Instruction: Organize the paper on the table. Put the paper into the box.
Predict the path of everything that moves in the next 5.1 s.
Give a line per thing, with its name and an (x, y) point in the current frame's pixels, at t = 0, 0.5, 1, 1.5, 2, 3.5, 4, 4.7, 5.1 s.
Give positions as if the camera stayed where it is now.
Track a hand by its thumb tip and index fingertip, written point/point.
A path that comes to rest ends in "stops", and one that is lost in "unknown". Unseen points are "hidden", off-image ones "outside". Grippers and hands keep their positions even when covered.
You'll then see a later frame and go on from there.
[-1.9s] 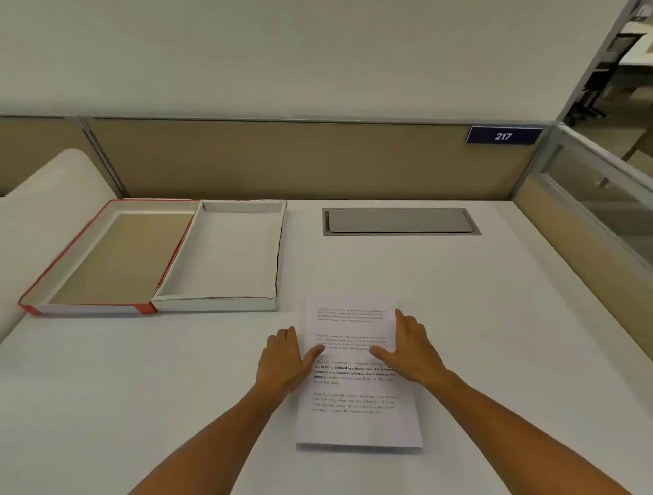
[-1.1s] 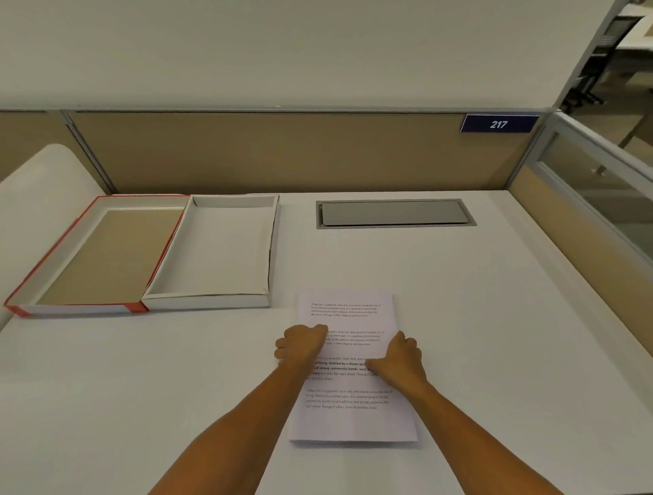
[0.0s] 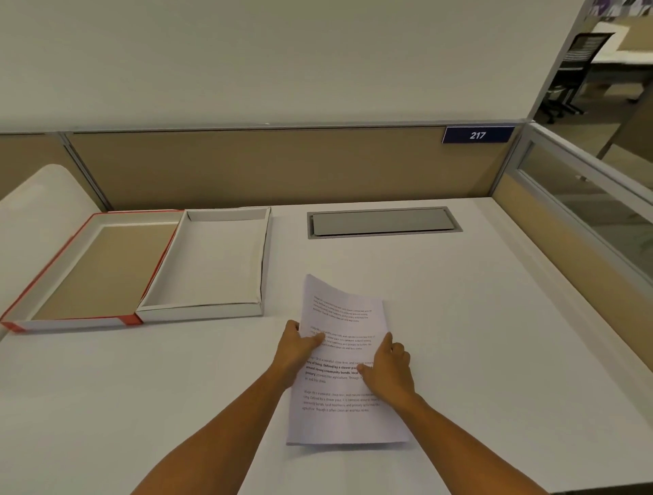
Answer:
stack of printed paper: (345, 362) (349, 350) (347, 325) (346, 325) (348, 324) (242, 267) (204, 240) (213, 252) (213, 253)
left hand: (324, 334)/(311, 330) (325, 326)/(315, 303) (316, 320)/(305, 302) (312, 326)/(299, 306) (306, 325)/(294, 303) (213, 265)/(207, 270) (181, 236)/(175, 239) (192, 250)/(184, 254) (190, 252)/(185, 256)
right hand: (356, 362)/(391, 331) (377, 326)/(388, 311) (372, 316)/(384, 300) (378, 322)/(390, 298) (379, 321)/(387, 300) (281, 264)/(280, 265) (233, 235)/(241, 237) (238, 244)/(249, 243) (244, 247)/(250, 245)

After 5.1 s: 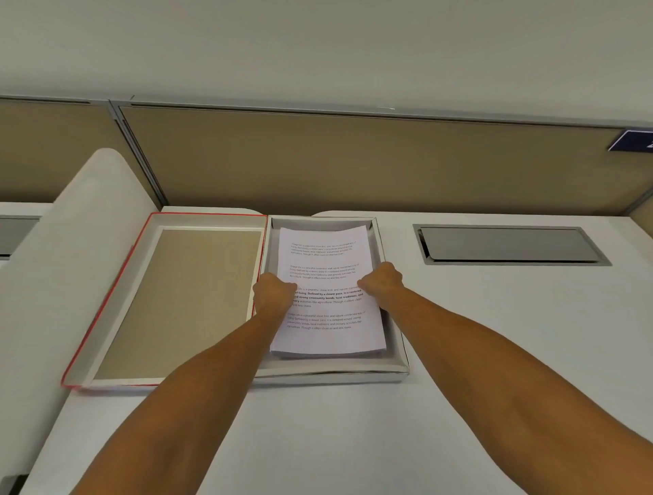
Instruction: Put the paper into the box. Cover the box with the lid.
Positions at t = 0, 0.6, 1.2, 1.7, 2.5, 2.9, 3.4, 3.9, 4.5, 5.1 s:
orange-edged box lid: (180, 299) (180, 299) (180, 299) (180, 299) (180, 299) (180, 299) (180, 299) (180, 299) (182, 299) (260, 252)
left hand: (294, 284)/(285, 288) (303, 294)/(285, 281) (311, 360)/(312, 293) (311, 353)/(308, 293) (312, 328)/(290, 280) (312, 318)/(284, 300) (312, 319)/(288, 310) (182, 353)/(128, 360) (176, 367)/(136, 373) (268, 359)/(232, 343)
right hand: (362, 280)/(371, 279) (348, 285)/(362, 270) (319, 242)/(331, 232) (306, 241)/(327, 227) (326, 250)/(344, 233) (336, 300)/(369, 280) (339, 315)/(379, 285) (313, 314)/(347, 269) (283, 332)/(315, 277) (308, 263)/(297, 271)

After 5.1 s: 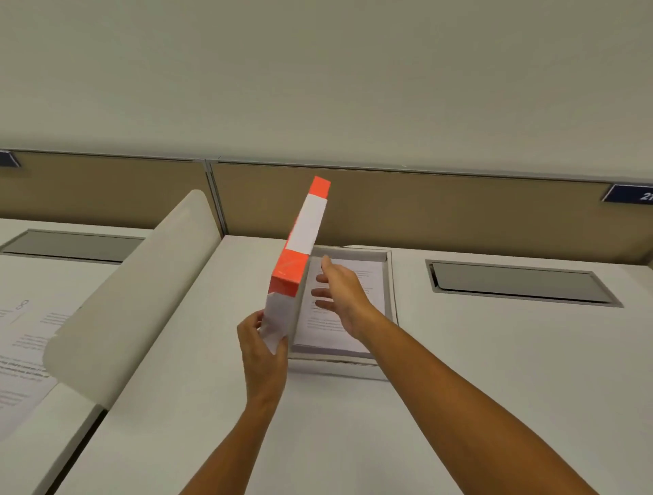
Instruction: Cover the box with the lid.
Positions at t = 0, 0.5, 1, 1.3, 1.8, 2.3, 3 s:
orange-edged box lid: (294, 263) (327, 279) (337, 293) (340, 294) (342, 295) (342, 303) (345, 308)
left hand: (291, 331)/(267, 313) (301, 331)/(286, 320) (290, 319)/(282, 314) (293, 316)/(282, 308) (298, 319)/(286, 310) (299, 324)/(286, 314) (336, 301)/(320, 279)
right hand: (325, 257)/(317, 266) (361, 293)/(366, 295) (391, 323)/(387, 323) (395, 329)/(391, 329) (389, 328)/(397, 329) (385, 332)/(402, 324) (355, 301)/(374, 282)

